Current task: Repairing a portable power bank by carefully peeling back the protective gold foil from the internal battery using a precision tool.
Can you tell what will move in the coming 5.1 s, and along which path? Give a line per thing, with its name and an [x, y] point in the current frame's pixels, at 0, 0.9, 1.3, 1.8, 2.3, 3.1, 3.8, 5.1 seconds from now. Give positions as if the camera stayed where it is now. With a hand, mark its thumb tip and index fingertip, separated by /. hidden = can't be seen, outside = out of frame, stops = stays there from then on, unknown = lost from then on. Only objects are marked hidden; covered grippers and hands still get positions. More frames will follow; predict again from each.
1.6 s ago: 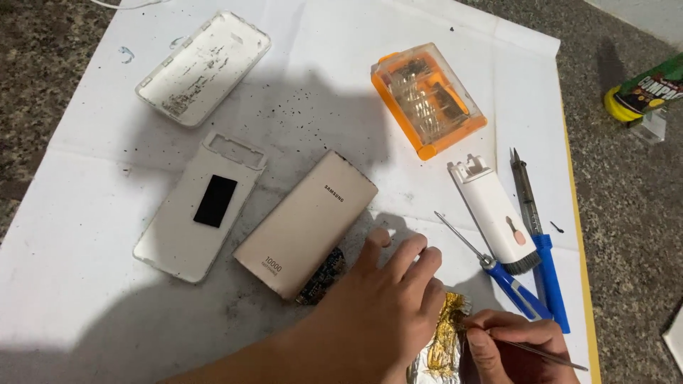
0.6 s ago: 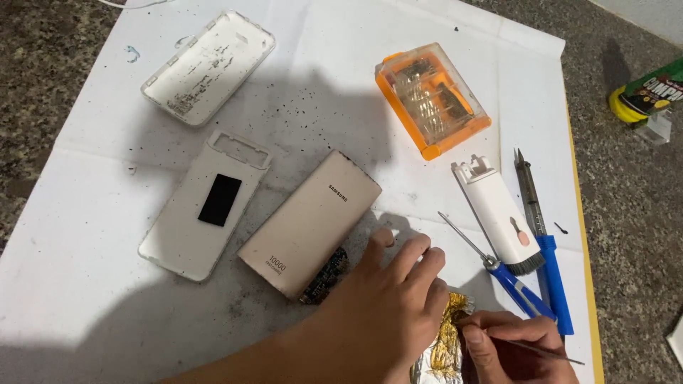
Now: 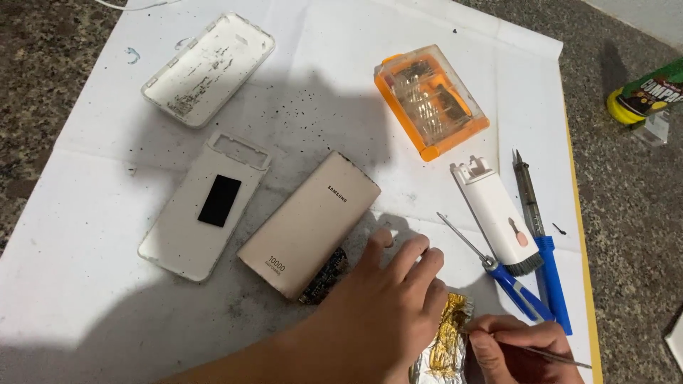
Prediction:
left hand: [439, 292]/[417, 303] [434, 315]/[407, 317] [425, 288]/[413, 307] [436, 293]/[410, 311] [437, 313]/[410, 311] [435, 291]/[416, 308] [435, 310]/[411, 311] [432, 303]/[413, 305]
right hand: [474, 337]/[503, 342] [463, 329]/[487, 341] [465, 329]/[491, 343] [473, 335]/[498, 336] [468, 331]/[489, 338] [471, 323]/[494, 337] [468, 330]/[491, 332] [474, 331]/[498, 333]

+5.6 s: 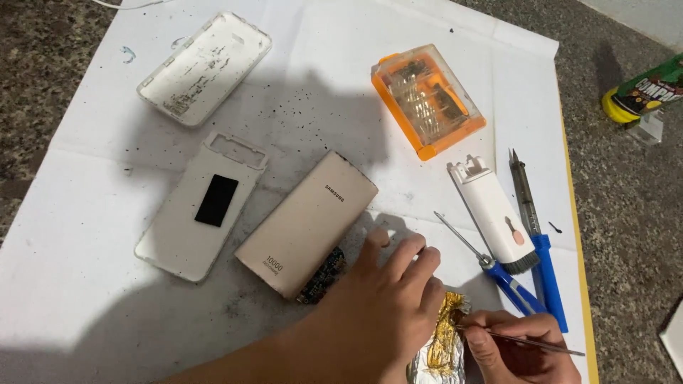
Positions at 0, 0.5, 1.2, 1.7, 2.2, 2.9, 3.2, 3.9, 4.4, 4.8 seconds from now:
thin metal tweezers: [521, 340] [534, 338] [480, 299] [471, 300] [473, 301] [479, 300] [529, 340] [513, 357] stops
left hand: [434, 296]/[414, 301] [388, 317]/[446, 250] [384, 310]/[369, 291] [386, 301]/[371, 304] [382, 306]/[373, 306] [387, 308]/[376, 307] [393, 298]/[371, 297] [440, 379]/[406, 308] [438, 377]/[401, 311] [433, 377]/[399, 316]
right hand: [470, 328]/[493, 331] [511, 325]/[537, 328] [450, 293]/[475, 282] [436, 302]/[464, 284] [436, 298]/[465, 291] [445, 295]/[475, 289] [514, 333]/[537, 337] [484, 351]/[497, 346] [472, 346]/[487, 351] [470, 345]/[480, 351]

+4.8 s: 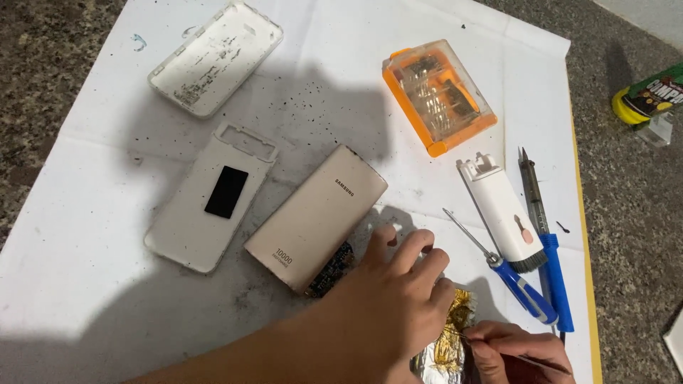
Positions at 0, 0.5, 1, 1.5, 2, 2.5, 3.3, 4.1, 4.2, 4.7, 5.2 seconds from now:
left hand: [443, 374]/[410, 313] [447, 365]/[409, 311] [438, 311]/[413, 307] [426, 285]/[414, 309] [445, 344]/[412, 308] [465, 358]/[408, 312] [437, 332]/[411, 308] [446, 336]/[421, 302] [464, 365]/[425, 297] [393, 317]/[374, 280] [405, 320]/[394, 316]
right hand: [478, 344]/[487, 350] [484, 343]/[494, 344] [483, 343]/[502, 347] [486, 347]/[501, 349] [485, 341]/[504, 349] [489, 345]/[505, 349] [496, 341]/[511, 345] [483, 339]/[510, 350] [482, 343]/[508, 352] [505, 343]/[519, 343] [501, 361]/[526, 356]

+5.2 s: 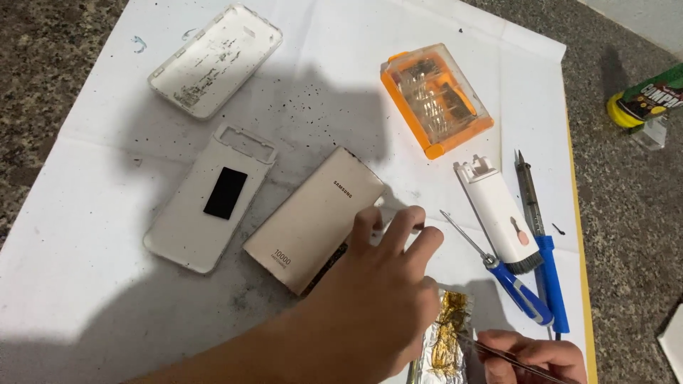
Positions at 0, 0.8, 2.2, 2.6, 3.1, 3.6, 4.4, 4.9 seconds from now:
left hand: [402, 320]/[392, 315] [400, 331]/[393, 326] [402, 317]/[388, 320] [400, 301]/[380, 272] outside/[406, 307] outside/[409, 304] outside/[408, 305] outside/[410, 304]
right hand: [497, 361]/[522, 356] [487, 355]/[511, 351] [501, 350]/[520, 349] [496, 340]/[516, 335] [484, 347]/[503, 348] [477, 354]/[495, 356] [481, 350]/[501, 354] [492, 345]/[508, 346]

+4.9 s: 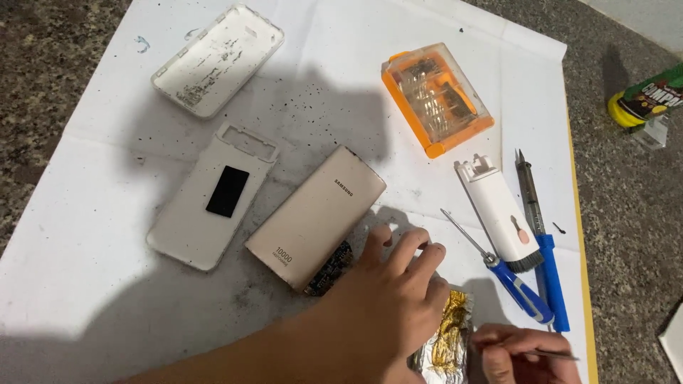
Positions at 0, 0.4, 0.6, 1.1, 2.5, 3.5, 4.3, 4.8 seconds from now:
left hand: outside/[409, 302] [443, 369]/[408, 303] outside/[410, 299] [450, 377]/[412, 303] [462, 380]/[401, 315] [458, 369]/[405, 309] [448, 377]/[406, 307] outside/[404, 307]
right hand: [491, 343]/[507, 344] [493, 328]/[511, 330] [489, 327]/[509, 332] [491, 329]/[517, 331] [482, 333]/[510, 336] [482, 329]/[509, 336] stops

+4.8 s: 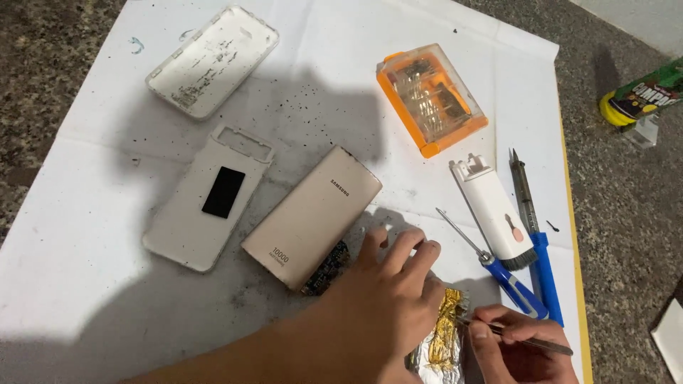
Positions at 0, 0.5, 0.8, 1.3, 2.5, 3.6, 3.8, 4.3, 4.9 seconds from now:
left hand: outside/[402, 304] outside/[406, 303] [460, 373]/[403, 307] [441, 382]/[407, 304] outside/[400, 308] [458, 383]/[397, 311] [456, 378]/[403, 303] [452, 377]/[398, 310] outside/[398, 308]
right hand: [478, 324]/[502, 336] [477, 325]/[504, 332] [478, 327]/[506, 332] [478, 322]/[503, 332] [468, 318]/[504, 325] [473, 323]/[509, 316] [473, 321]/[510, 318] [472, 320]/[503, 318] [476, 320]/[508, 324]

